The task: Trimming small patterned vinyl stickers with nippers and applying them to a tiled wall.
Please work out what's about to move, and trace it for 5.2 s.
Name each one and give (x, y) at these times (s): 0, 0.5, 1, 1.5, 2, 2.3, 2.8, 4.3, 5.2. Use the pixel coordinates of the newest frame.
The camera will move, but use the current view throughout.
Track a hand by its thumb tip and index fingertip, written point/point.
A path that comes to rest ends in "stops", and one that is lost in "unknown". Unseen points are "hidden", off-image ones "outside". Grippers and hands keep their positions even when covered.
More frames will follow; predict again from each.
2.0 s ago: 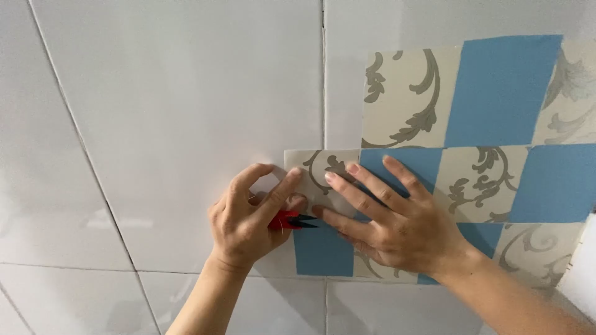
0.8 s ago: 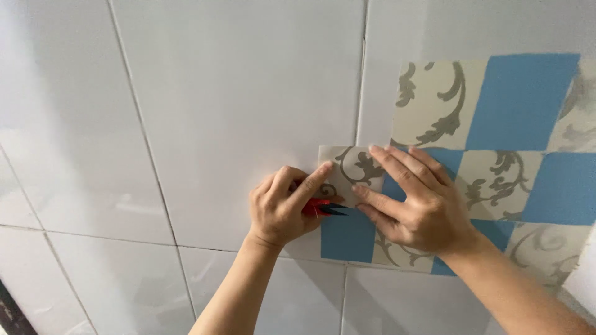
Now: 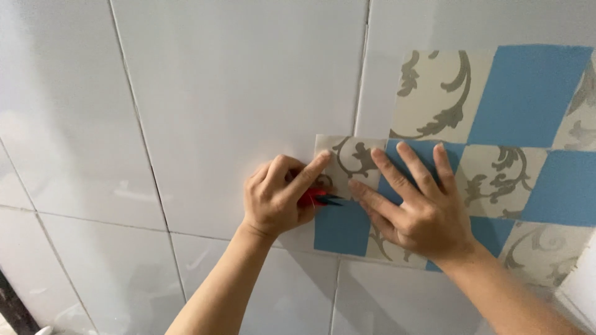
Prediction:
red-handled nippers: (317, 198) (304, 179) (333, 163) (315, 306) outside outside outside outside outside
beige floral vinyl sticker square: (349, 166) (354, 171) (357, 184) outside outside outside outside (359, 318) (358, 317)
left hand: (328, 178)/(327, 154) (314, 177)/(318, 136) (338, 183)/(327, 172) (336, 317)/(325, 330) outside outside/(297, 323) outside outside outside
right hand: (363, 200)/(355, 180) (363, 200)/(353, 181) (363, 205)/(356, 183) outside/(400, 267) outside/(353, 290) outside/(327, 333) outside/(337, 293) outside/(352, 306) outside/(351, 307)

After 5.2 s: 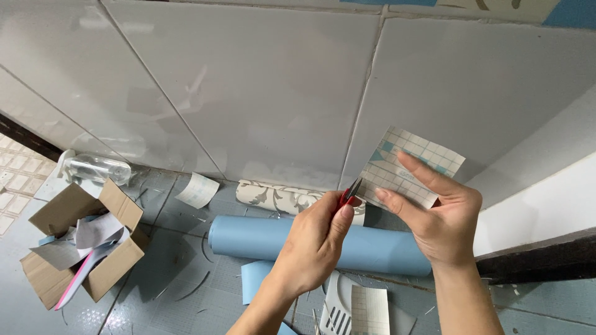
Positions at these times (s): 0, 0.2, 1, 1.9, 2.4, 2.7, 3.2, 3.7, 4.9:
red-handled nippers: (347, 197) (347, 197) (348, 194) (345, 192) (343, 191) (343, 188) (342, 187) (341, 187) (336, 184)
beige floral vinyl sticker square: (410, 171) (411, 171) (407, 173) (398, 175) (394, 177) (392, 178) (389, 180) (387, 182) (380, 186)
left hand: (352, 205)/(355, 215) (350, 204)/(355, 214) (350, 204)/(355, 205) (348, 202)/(351, 205) (345, 199)/(351, 201) (345, 199)/(351, 198) (342, 198)/(349, 196) (342, 199)/(350, 195) (337, 195)/(346, 191)
right hand: (386, 199)/(401, 160) (386, 200)/(402, 160) (384, 202)/(397, 163) (376, 204)/(387, 164) (373, 205)/(382, 167) (369, 206)/(378, 168) (369, 208)/(375, 171) (368, 210)/(375, 174) (362, 218)/(363, 180)

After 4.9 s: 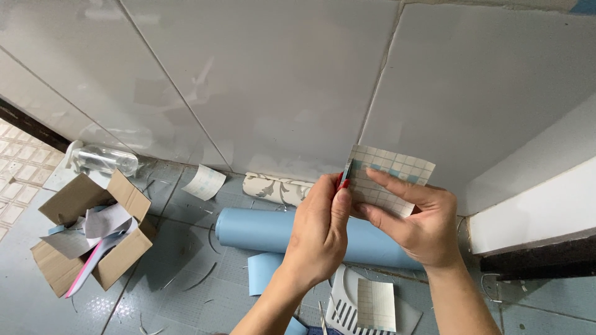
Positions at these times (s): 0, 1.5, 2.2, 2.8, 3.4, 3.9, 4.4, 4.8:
red-handled nippers: (345, 179) (337, 174) (306, 182) (300, 192) (303, 189) (351, 184) stops
beige floral vinyl sticker square: (388, 181) (376, 187) (367, 214) (365, 200) (366, 219) (380, 209) (378, 215) (375, 219)
left hand: (345, 191)/(354, 186) (337, 187)/(347, 179) (336, 199)/(330, 190) (339, 212)/(327, 175) (327, 196)/(329, 189) (353, 201)/(358, 177) stops
right hand: (370, 214)/(371, 175) (359, 222)/(359, 185) (348, 234)/(350, 205) (398, 199)/(420, 200) (380, 216)/(382, 191) (391, 200)/(399, 177) (390, 204)/(397, 183) (382, 205)/(385, 182)

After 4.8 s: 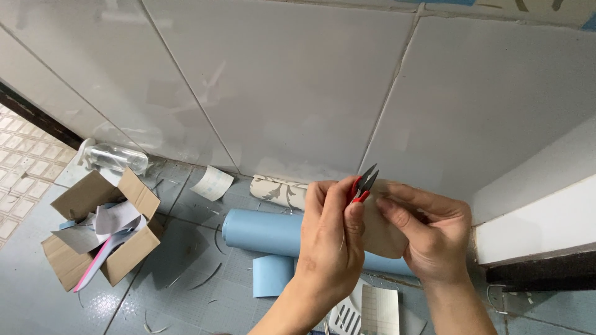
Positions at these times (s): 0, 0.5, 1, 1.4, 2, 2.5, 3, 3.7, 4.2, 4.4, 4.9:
red-handled nippers: (361, 189) (363, 189) (361, 188) (360, 190) (323, 193) (317, 196) (311, 199) (301, 195) (325, 208) (328, 208) (312, 201)
beige floral vinyl sticker square: (382, 223) (382, 225) (381, 225) (379, 225) (380, 226) (381, 227) (382, 206) (376, 191) (408, 189) (410, 189) (377, 198)
left hand: (362, 203)/(364, 180) (364, 202)/(363, 178) (363, 202)/(362, 178) (360, 199)/(360, 182) (350, 197)/(349, 200) (345, 202)/(340, 208) (337, 213)/(333, 213) (337, 192)/(343, 193) (361, 206)/(365, 204) (355, 214)/(362, 212) (342, 199)/(342, 202)
right hand: (389, 210)/(393, 187) (390, 209)/(396, 188) (388, 209)/(393, 187) (386, 212)/(394, 188) (379, 215)/(409, 145) (404, 191)/(451, 141) (397, 209)/(405, 161) (395, 216)/(452, 135) (394, 207)/(426, 170) (397, 208)/(424, 167) (389, 220)/(417, 160)

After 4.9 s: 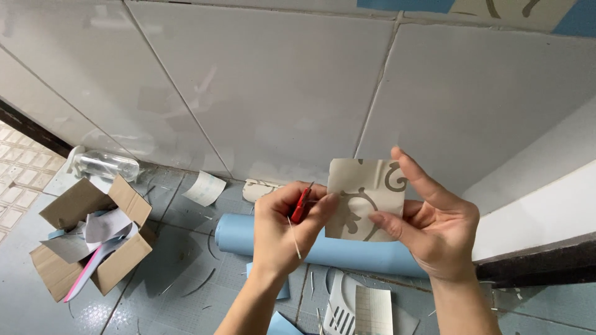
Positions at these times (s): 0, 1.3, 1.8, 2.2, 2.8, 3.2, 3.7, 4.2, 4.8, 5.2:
red-handled nippers: (302, 204) (302, 217) (304, 206) (295, 197) (313, 194) (371, 207) (367, 202) stops
beige floral vinyl sticker square: (366, 199) (384, 203) (375, 217) (382, 193) (393, 175) (446, 166) (441, 166) (441, 167) (435, 167) (431, 167)
left hand: (331, 201)/(332, 203) (323, 223)/(329, 212) (336, 201)/(334, 204) (328, 198)/(337, 193) (343, 201)/(347, 194) (374, 218)/(383, 224) (372, 213)/(373, 228) (373, 214)/(370, 228) (372, 213)/(369, 226) (370, 211)/(368, 223)
right hand: (379, 221)/(405, 161) (406, 206)/(432, 151) (392, 212)/(427, 147) (372, 219)/(380, 223) (374, 216)/(378, 182) (405, 197)/(426, 168) (399, 199)/(417, 173) (400, 197)/(420, 175) (396, 197)/(416, 176) (395, 197)/(412, 176)

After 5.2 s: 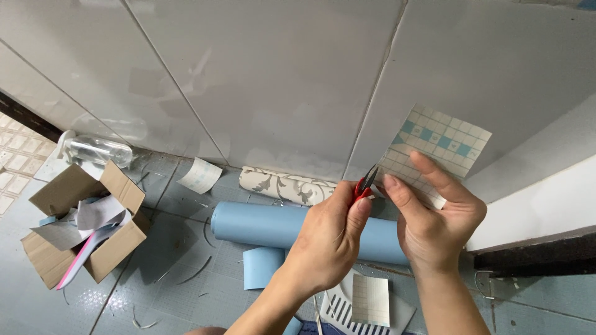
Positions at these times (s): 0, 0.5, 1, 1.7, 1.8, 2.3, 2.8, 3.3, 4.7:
red-handled nippers: (363, 187) (362, 187) (361, 187) (350, 202) (340, 213) (318, 223) (315, 219) (313, 219) (311, 216)
beige floral vinyl sticker square: (432, 154) (430, 154) (427, 155) (404, 177) (390, 193) (353, 219) (349, 217) (341, 221) (337, 222)
left hand: (368, 199)/(366, 211) (366, 198)/(368, 202) (366, 198)/(368, 202) (354, 213)/(354, 221) (343, 223)/(344, 231) (317, 227)/(317, 235) (315, 221)/(314, 229) (313, 222)/(311, 229) (311, 217)/(311, 226)
right hand: (394, 185)/(412, 163) (392, 185)/(411, 161) (389, 186)/(408, 164) (436, 184)/(444, 160) (409, 193)/(424, 172) (336, 215)/(349, 198) (337, 214)/(352, 197) (334, 214)/(347, 201) (327, 216)/(340, 203)

